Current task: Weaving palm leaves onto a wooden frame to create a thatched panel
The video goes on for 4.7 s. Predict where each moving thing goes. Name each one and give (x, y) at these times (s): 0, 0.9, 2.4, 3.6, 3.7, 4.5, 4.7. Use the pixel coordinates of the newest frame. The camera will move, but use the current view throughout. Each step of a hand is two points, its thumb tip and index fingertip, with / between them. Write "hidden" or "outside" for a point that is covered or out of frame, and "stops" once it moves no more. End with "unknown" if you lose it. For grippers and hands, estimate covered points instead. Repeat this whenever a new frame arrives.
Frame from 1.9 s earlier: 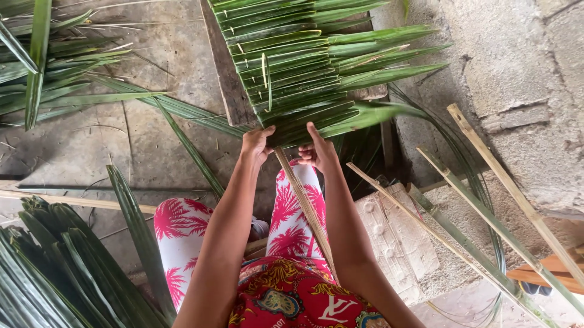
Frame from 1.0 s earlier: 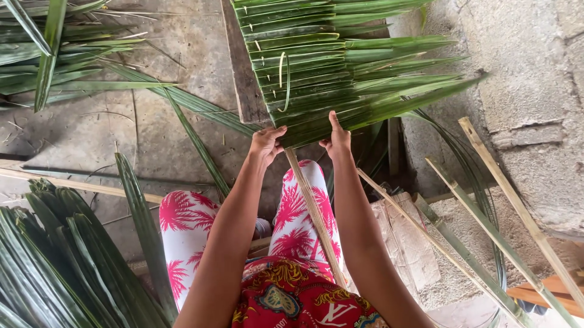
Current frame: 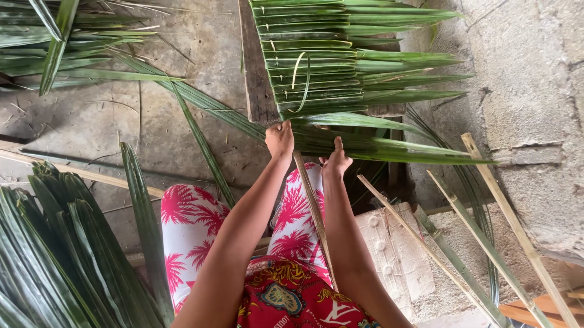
folded green palm leaves: (356, 141) (353, 129) (348, 128) (352, 125) (350, 126) (352, 120) (352, 121)
left hand: (287, 125)/(290, 131) (281, 143)/(302, 148) (284, 115)/(284, 127) (290, 120)/(289, 131) (288, 120)/(288, 130) (279, 105)/(275, 105) (285, 85)/(285, 80)
right hand: (339, 139)/(340, 149) (338, 124)/(340, 136) (337, 120)/(334, 128) (336, 119)/(330, 129) (322, 122)/(317, 135) (299, 112)/(302, 129) (299, 116)/(303, 130)

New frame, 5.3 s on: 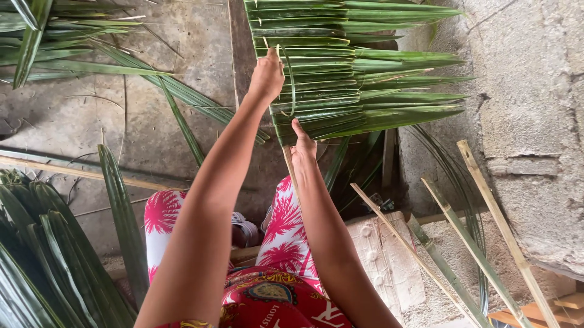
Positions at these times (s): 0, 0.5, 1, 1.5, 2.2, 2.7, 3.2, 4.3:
thin green stitching strip: (291, 77) (295, 104) (305, 131) (303, 103) (298, 109) stops
left hand: (274, 70)/(280, 69) (283, 110)/(279, 108) (282, 115)/(283, 114) (285, 107)/(282, 110) (268, 150)/(268, 141) (279, 140)/(281, 140) (278, 139)/(278, 146) (290, 130)/(287, 129)

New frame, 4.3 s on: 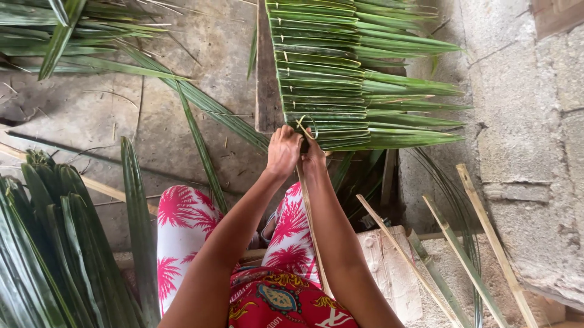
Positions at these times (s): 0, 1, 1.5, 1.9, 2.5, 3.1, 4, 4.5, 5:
palm thatch panel on a bamboo slat: (328, 80) (328, 78) (326, 75) (327, 75) (327, 79) (312, 90) (325, 92) stops
thin green stitching strip: (310, 121) (299, 189) (296, 215) (296, 219) (268, 251) stops
left hand: (301, 141)/(298, 139) (332, 225)/(334, 220) (331, 275)/(336, 274) (340, 280)/(333, 280) (356, 309)/(362, 270) (212, 248)/(212, 249) (193, 238)/(199, 237) (187, 233)/(200, 238) (189, 231)/(199, 240)
right hand: (306, 126)/(301, 133) (305, 125)/(305, 132) (306, 122)/(307, 135) (306, 121)/(307, 135) (324, 130)/(315, 139) (298, 173)/(292, 172) (321, 145)/(311, 150) (298, 176)/(305, 175) (318, 173)/(318, 176)

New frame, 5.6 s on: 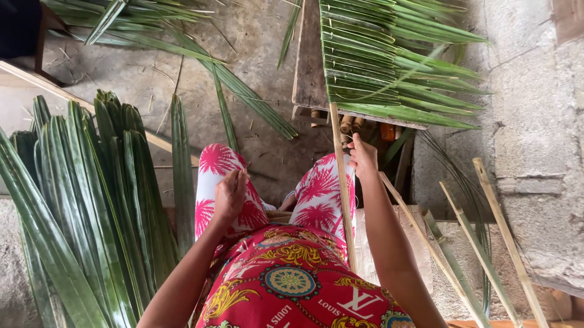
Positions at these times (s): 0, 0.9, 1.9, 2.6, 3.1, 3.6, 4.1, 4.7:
left hand: (244, 170)/(247, 181) (340, 138)/(336, 140) (338, 133)/(341, 140) (344, 138)/(346, 145) (336, 136)/(339, 141) (338, 136)/(340, 140) (340, 159)/(335, 165) (349, 193)/(347, 194)
right hand: (355, 133)/(348, 145) (353, 145)/(357, 153) (387, 252)/(392, 269) (393, 271)/(400, 285) (399, 312)/(412, 325) outside (381, 225)/(385, 225) (343, 197)/(344, 179)

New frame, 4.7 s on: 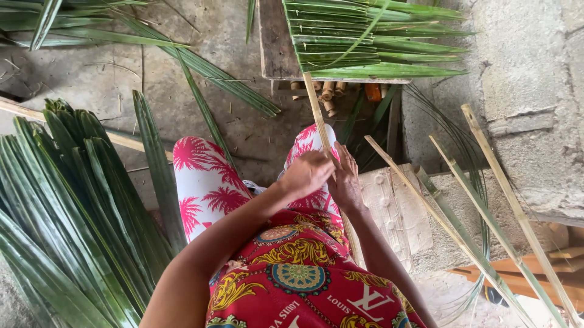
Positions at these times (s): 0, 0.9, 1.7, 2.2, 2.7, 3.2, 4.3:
long green palm leaf: (46, 278) (46, 278) (46, 278) (46, 278) outside (1, 266) (102, 224)
left hand: (333, 166)/(331, 168) (254, 152)/(250, 146) (175, 172)/(177, 168) (33, 250)/(15, 255) (23, 261)/(18, 260) (39, 253)/(5, 272) (116, 216)/(125, 209)
right hand: (328, 171)/(327, 153) (348, 193)/(348, 201) (335, 179)/(343, 179) (340, 170)/(347, 163) (318, 170)/(319, 159) (294, 175)/(291, 163) (248, 181)/(240, 171)

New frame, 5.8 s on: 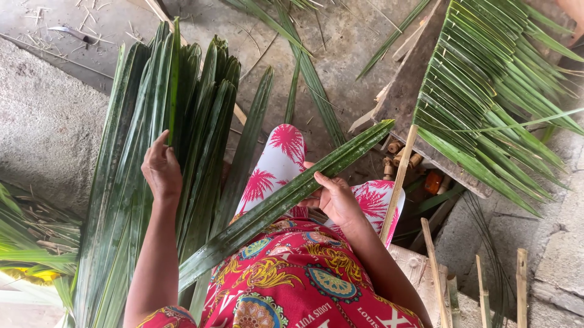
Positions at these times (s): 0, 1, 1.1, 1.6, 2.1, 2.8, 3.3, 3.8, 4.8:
long green palm leaf: (278, 202) (278, 201) (277, 200) (278, 197) (280, 191) (282, 194) (381, 162) (380, 150) (379, 135)
long green palm leaf: (167, 128) (164, 140) (165, 135) (275, 183) (283, 184) (285, 186) (387, 150) (401, 140) (415, 129)
left hand: (171, 149)/(167, 133) (173, 154)/(151, 141) (178, 149)/(154, 131) (296, 169)/(291, 150) (296, 177)/(291, 155) (300, 178)/(295, 158) (329, 195)/(317, 158) (379, 218)/(388, 188) (408, 158)/(421, 141)
right hand: (316, 173)/(307, 164) (314, 173)/(303, 162) (312, 172)/(302, 162) (299, 174)/(296, 177) (301, 174)/(297, 180) (307, 167)/(303, 181) (418, 123)/(418, 140) unknown

